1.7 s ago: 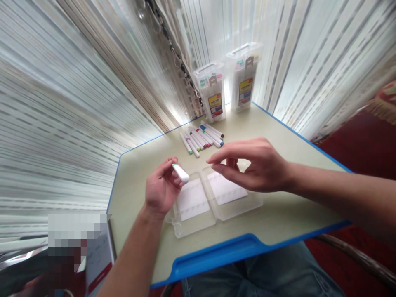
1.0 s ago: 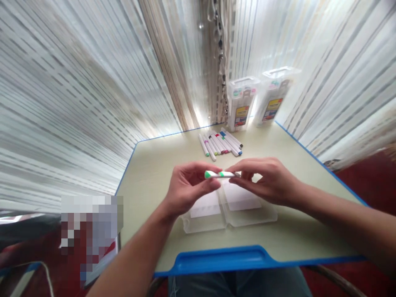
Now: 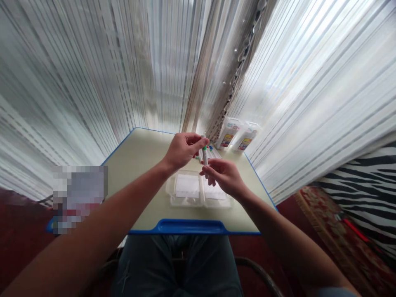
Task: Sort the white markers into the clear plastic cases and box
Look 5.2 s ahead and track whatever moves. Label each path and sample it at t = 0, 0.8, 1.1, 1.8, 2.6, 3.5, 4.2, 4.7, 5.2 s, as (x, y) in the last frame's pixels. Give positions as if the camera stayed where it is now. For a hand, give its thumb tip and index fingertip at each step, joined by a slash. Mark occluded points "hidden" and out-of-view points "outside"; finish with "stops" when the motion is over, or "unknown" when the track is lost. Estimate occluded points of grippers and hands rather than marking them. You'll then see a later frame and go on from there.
white marker with green band: (205, 157) (186, 185) (180, 186) (179, 187) (178, 187) (179, 186) (178, 186) (178, 186) (181, 184)
left hand: (213, 142)/(207, 145) (189, 166)/(187, 167) (176, 167)/(181, 172) (177, 171)/(180, 174) (180, 175)/(181, 172) (175, 175)/(181, 172) (175, 174)/(181, 172) (175, 173)/(181, 171) (180, 171)/(183, 170)
right hand: (203, 169)/(202, 169) (180, 206)/(181, 191) (174, 209)/(175, 195) (174, 207)/(174, 195) (177, 205)/(173, 196) (175, 208)/(174, 198) (175, 208)/(175, 199) (175, 208)/(176, 194) (178, 203)/(178, 193)

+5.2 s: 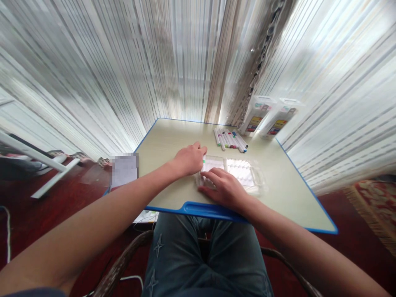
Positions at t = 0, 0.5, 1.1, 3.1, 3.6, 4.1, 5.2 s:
left hand: (201, 156)/(205, 155) (216, 147)/(216, 143) (195, 130)/(191, 134) unknown
right hand: (201, 187)/(201, 177) (210, 179)/(209, 170) (253, 132)/(257, 142) unknown

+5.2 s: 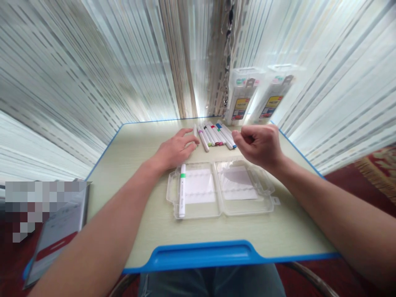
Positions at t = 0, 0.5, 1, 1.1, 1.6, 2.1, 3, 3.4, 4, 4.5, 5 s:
white marker with green end: (196, 134) (187, 135) (190, 129) (200, 130) (214, 138) (202, 131) (204, 133) (207, 131) (203, 131) (203, 129) (206, 129)
left hand: (194, 145)/(199, 143) (179, 140)/(179, 139) (178, 135)/(180, 125) (185, 137)/(190, 128) (202, 147)/(205, 145) (207, 143)/(203, 141) (196, 131)/(197, 131) (186, 124)/(191, 129) (180, 127)/(188, 128) (182, 130)/(188, 126) (186, 128)/(188, 126)
right hand: (235, 134)/(254, 147) (234, 135)/(253, 148) (232, 132)/(241, 139) (230, 131)/(234, 125) (224, 136)/(223, 133) (217, 146)/(217, 141) (221, 142)/(225, 141) (226, 137)/(225, 132) (232, 135)/(226, 130) stops

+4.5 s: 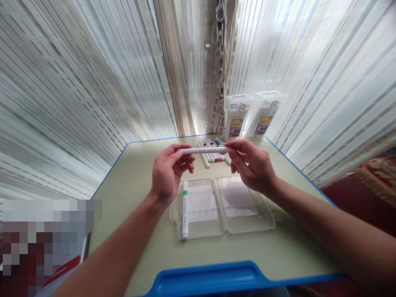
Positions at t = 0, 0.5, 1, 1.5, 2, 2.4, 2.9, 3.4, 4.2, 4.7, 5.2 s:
white marker with green end: (204, 150) (206, 150) (210, 153) (215, 163) (211, 151) (209, 152) (212, 158) (213, 164) (207, 155) (214, 164) (213, 154)
left hand: (185, 151)/(191, 148) (189, 150)/(191, 148) (199, 155)/(196, 152) (214, 168)/(203, 166) (196, 151)/(199, 152) (190, 150)/(195, 151) (208, 161)/(204, 159) (215, 168)/(205, 167) (190, 153)/(194, 154) (214, 168)/(208, 168) (200, 154)/(205, 155)
right hand: (229, 154)/(225, 149) (228, 155)/(225, 151) (221, 155)/(221, 152) (216, 171)/(227, 162) (228, 144)/(220, 148) (227, 146)/(221, 149) (218, 158)/(217, 156) (216, 165)/(218, 163) (225, 148)/(221, 150) (214, 167)/(215, 163) (226, 147)/(220, 152)

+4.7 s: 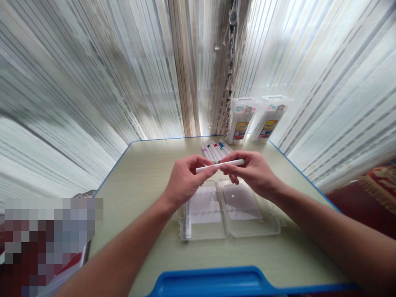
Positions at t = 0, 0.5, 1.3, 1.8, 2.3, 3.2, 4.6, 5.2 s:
white marker with green end: (220, 166) (219, 155) (217, 159) (218, 161) (214, 162) (211, 163) (218, 172) (213, 167)
left hand: (220, 169)/(213, 169) (206, 155)/(211, 156) (204, 158)/(209, 158) (211, 162)/(209, 159) (217, 165)/(216, 160) (214, 161)/(215, 159) (211, 164)/(219, 170) (204, 157)/(215, 164)
right hand: (220, 169)/(221, 165) (233, 149)/(226, 154) (227, 156)/(225, 156) (220, 165)/(220, 161) (217, 175)/(216, 170) (219, 172)/(217, 181) (218, 179)/(217, 176) (220, 176)/(217, 177)

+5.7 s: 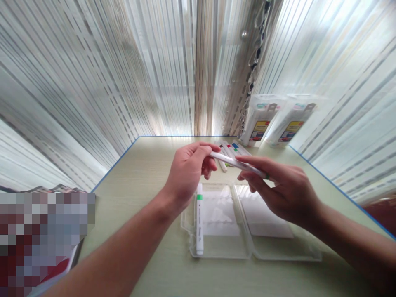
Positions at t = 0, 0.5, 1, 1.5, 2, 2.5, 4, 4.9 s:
white marker with green end: (237, 163) (258, 171) (253, 177) (251, 180) (254, 178) (248, 165) (226, 185) (222, 211)
left hand: (213, 149)/(221, 152) (242, 179)/(247, 165) (243, 180)/(248, 175) (244, 182)/(250, 179) (243, 179)/(246, 175) (237, 171)/(241, 167) (219, 161)/(219, 161) (210, 174)/(213, 182)
right hand: (244, 175)/(237, 162) (250, 177)/(250, 172) (258, 190)/(252, 175) (267, 196)/(252, 178) (273, 182)/(251, 178) (267, 157)/(252, 161) (238, 216)/(225, 199) (234, 237)/(219, 224)

